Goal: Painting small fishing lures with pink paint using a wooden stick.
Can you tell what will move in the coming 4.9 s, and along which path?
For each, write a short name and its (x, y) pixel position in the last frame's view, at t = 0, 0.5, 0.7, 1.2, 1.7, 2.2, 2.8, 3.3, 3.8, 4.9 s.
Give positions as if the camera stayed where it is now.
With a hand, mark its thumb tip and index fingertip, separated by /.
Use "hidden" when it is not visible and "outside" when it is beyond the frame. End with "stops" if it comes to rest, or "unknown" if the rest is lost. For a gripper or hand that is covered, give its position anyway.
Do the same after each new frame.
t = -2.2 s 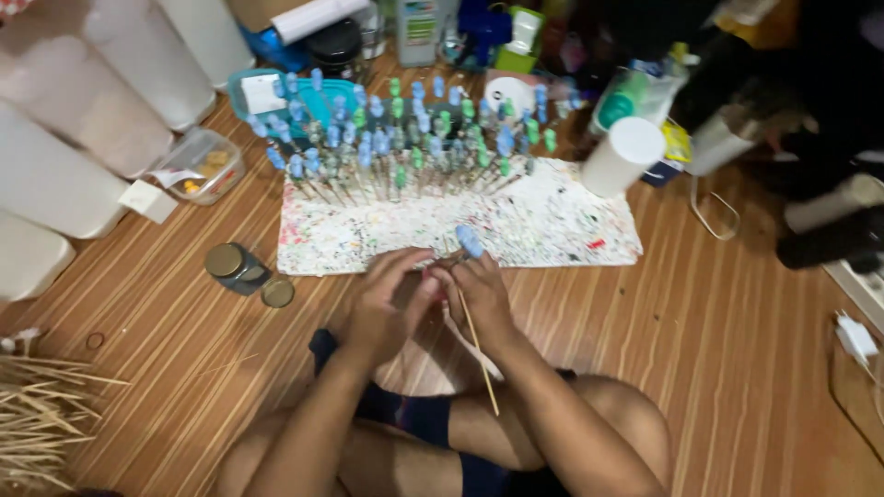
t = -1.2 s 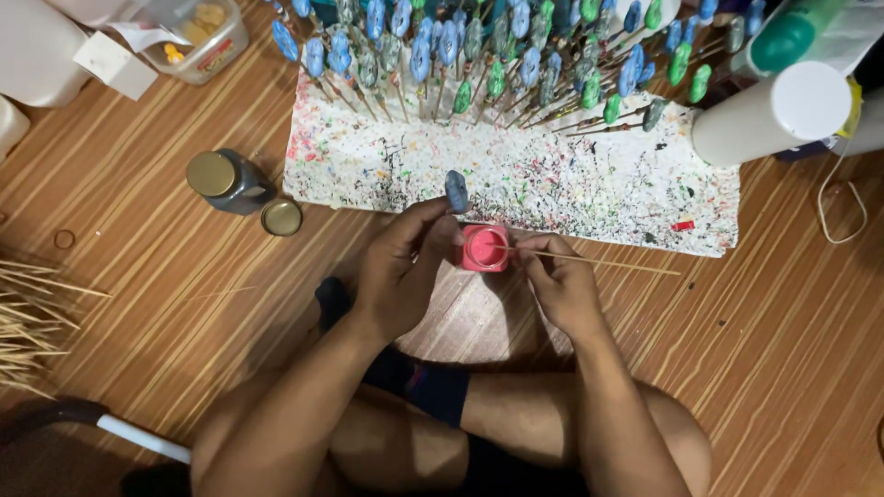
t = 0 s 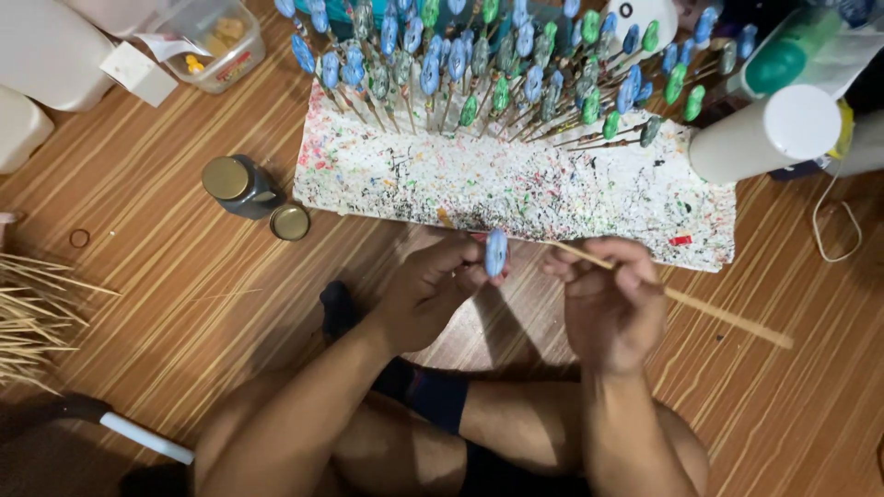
thin wooden painting stick: (666, 291) (654, 319) (656, 321) (654, 324) (658, 330) (619, 272) (588, 268) (622, 259) (659, 302) (658, 300)
blue fishing lure on a stick: (496, 253) (494, 280) (496, 282) (495, 283) (493, 281) (485, 238) (460, 205) (487, 226) (495, 282) (494, 287)
left hand: (487, 269)/(499, 282) (487, 285)/(504, 295) (491, 288)/(499, 300) (492, 287)/(497, 298) (490, 285)/(506, 296) (476, 253)/(480, 270) (458, 231)/(476, 228) (469, 241)/(485, 220) (492, 271)/(519, 276) (491, 271)/(516, 280)
right hand: (623, 263)/(592, 246) (568, 291)/(560, 279) (567, 296)/(560, 281) (560, 298)/(555, 283) (554, 301)/(552, 293) (549, 257)/(537, 248) (519, 265)/(512, 262) (551, 248)/(541, 246) (587, 292)/(576, 285) (584, 293)/(576, 286)

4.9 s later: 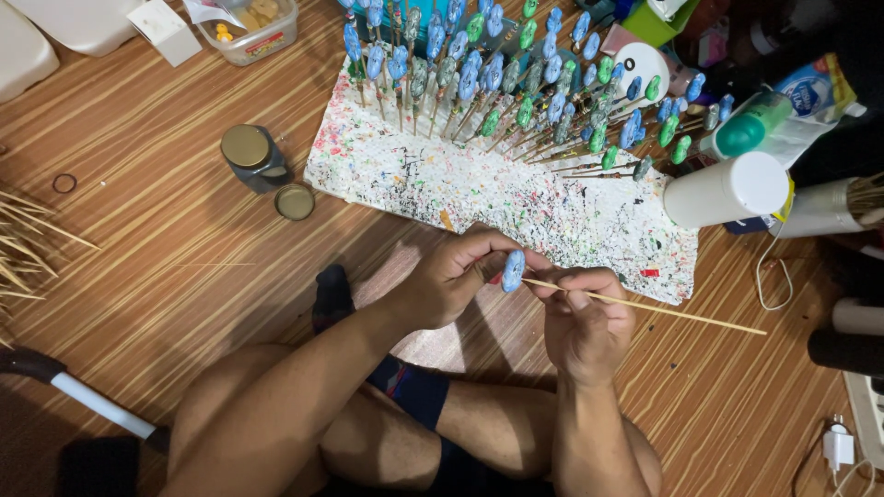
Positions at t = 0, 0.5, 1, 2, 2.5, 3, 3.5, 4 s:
thin wooden painting stick: (644, 306) (597, 340) (521, 319) (562, 278) (554, 275) (566, 278) (656, 357) outside
blue fishing lure on a stick: (514, 271) (534, 244) (517, 190) (486, 113) (481, 111) (480, 120) (481, 127) (481, 127)
left hand: (508, 258)/(529, 270) (511, 255)/(525, 235) (484, 224)/(488, 201) (467, 142)/(472, 139) (465, 137)/(468, 134) (465, 144)/(468, 138) (469, 182)/(468, 175) (654, 407)/(656, 393)
right hand: (578, 294)/(571, 288) (524, 251)/(532, 232) (482, 221)/(476, 226) (537, 228)/(542, 219) (528, 224)/(532, 215) (535, 234)/(521, 221) (618, 301)/(608, 285) outside

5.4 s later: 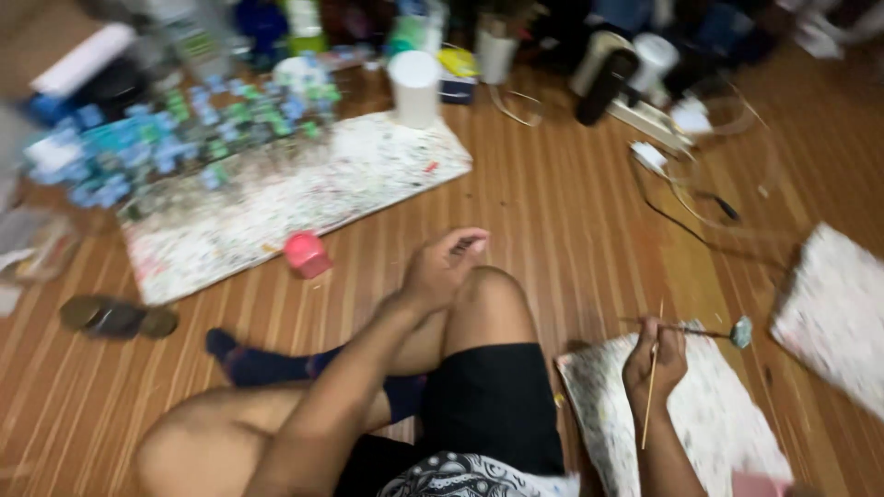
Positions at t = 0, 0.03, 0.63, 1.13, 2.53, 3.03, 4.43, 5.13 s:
thin wooden painting stick: (652, 376) (641, 359) (320, 302) (347, 236) (344, 204) (330, 231) stops
gray-green fishing lure on a stick: (742, 331) (734, 312) (196, 229) (121, 216) (89, 239) (98, 260) (124, 263) (84, 247)
left hand: (477, 251)/(484, 238) (459, 244)/(465, 231) (236, 256)/(246, 249) (190, 242)/(205, 225) (186, 250)/(213, 251) (199, 257)/(220, 257) (215, 259)/(232, 259) (178, 255)/(195, 250)
right hand: (647, 321)/(639, 322) (638, 300)/(631, 303) (258, 261)/(249, 254) (307, 241)/(297, 243) (312, 200)/(295, 198) (269, 237)/(263, 231) (265, 251)/(263, 250) (301, 243)/(297, 247)

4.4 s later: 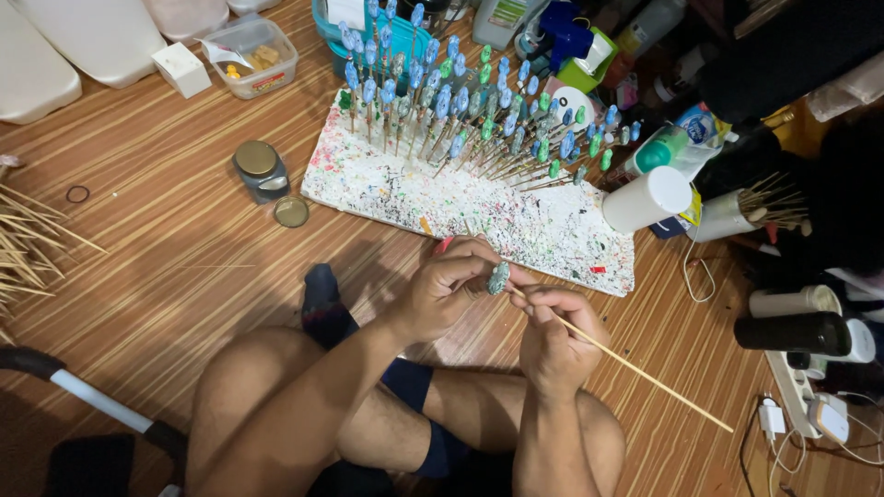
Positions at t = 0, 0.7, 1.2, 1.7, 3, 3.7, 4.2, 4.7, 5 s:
thin wooden painting stick: (619, 359) (518, 274) (512, 271) (629, 312) (628, 334) (575, 357) (521, 336) (588, 261) (582, 240)
gray-green fishing lure on a stick: (499, 277) (468, 225) (472, 226) (496, 263) (497, 290) (512, 276) (500, 256) (620, 201) (617, 189)
left hand: (498, 282)/(504, 290) (458, 242)/(468, 244) (458, 239)/(469, 243) (478, 262)/(497, 259) (496, 284)/(508, 292) (497, 281)/(509, 264) (502, 271)/(503, 244) (445, 206)/(445, 194) (451, 212)/(452, 199)
right hand: (537, 307)/(535, 303) (490, 264)/(482, 263) (480, 267)/(474, 266) (595, 286)/(571, 267) (545, 315)/(536, 311) (508, 267)/(507, 252) (489, 263)/(487, 254) (588, 204)/(588, 207) (587, 192)/(585, 192)

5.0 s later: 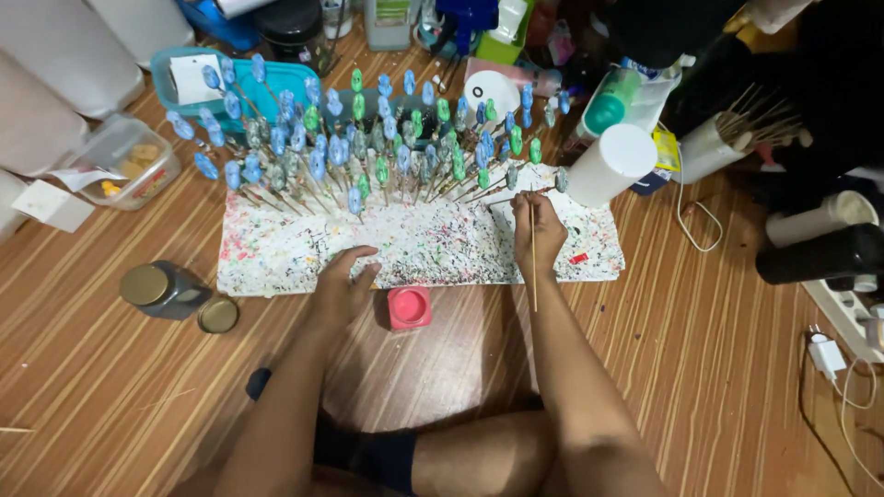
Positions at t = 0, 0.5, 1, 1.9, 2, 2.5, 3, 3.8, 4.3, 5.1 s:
thin wooden painting stick: (533, 254) (525, 254) (520, 251) (605, 373) (616, 389) (676, 475) outside outside outside (595, 403)
gray-green fishing lure on a stick: (561, 179) (552, 175) (541, 173) (551, 200) stops
gray-green fishing lure on a stick: hidden hidden hidden hidden hidden hidden outside outside outside (689, 390)
left hand: (378, 267)/(376, 251) (381, 274)/(378, 260) (380, 276)/(378, 262) (380, 273)/(377, 260) (383, 276)/(380, 264) (514, 372)/(519, 352) outside outside (707, 422)/(715, 410) (473, 372)/(483, 357)
right hand: (522, 199)/(522, 199) (516, 197)/(515, 198) (510, 198)/(508, 199) (499, 264)/(488, 261) (490, 275)/(483, 272) (651, 407)/(638, 395) outside outside outside (584, 334)/(571, 320)

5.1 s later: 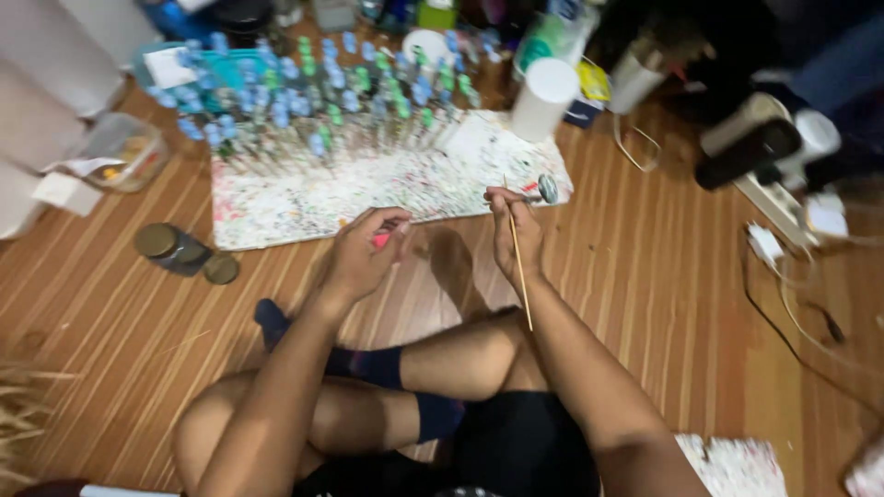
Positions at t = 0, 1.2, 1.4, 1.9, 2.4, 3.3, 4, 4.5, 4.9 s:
thin wooden painting stick: (518, 254) (427, 220) (439, 212) (433, 214) (438, 214) (460, 212) (453, 227) (449, 228) (472, 229)
gray-green fishing lure on a stick: (547, 189) (230, 125) (225, 127) (227, 138) (216, 150) (259, 202) (271, 209) stops
left hand: (405, 231)/(411, 218) (294, 184)/(303, 171) (284, 182)/(296, 167) (290, 190)/(301, 176) (288, 184)/(311, 184) (328, 221)/(341, 235) (346, 235)/(354, 223) (349, 235)/(354, 225) (339, 227)/(356, 228)
right hand: (498, 198)/(488, 191) (408, 212)/(392, 220) (401, 227)/(397, 228) (397, 229)/(390, 227) (397, 231)/(390, 227) (399, 204)/(385, 196) (375, 223)/(371, 212) (371, 225)/(367, 215) (395, 224)/(386, 221)

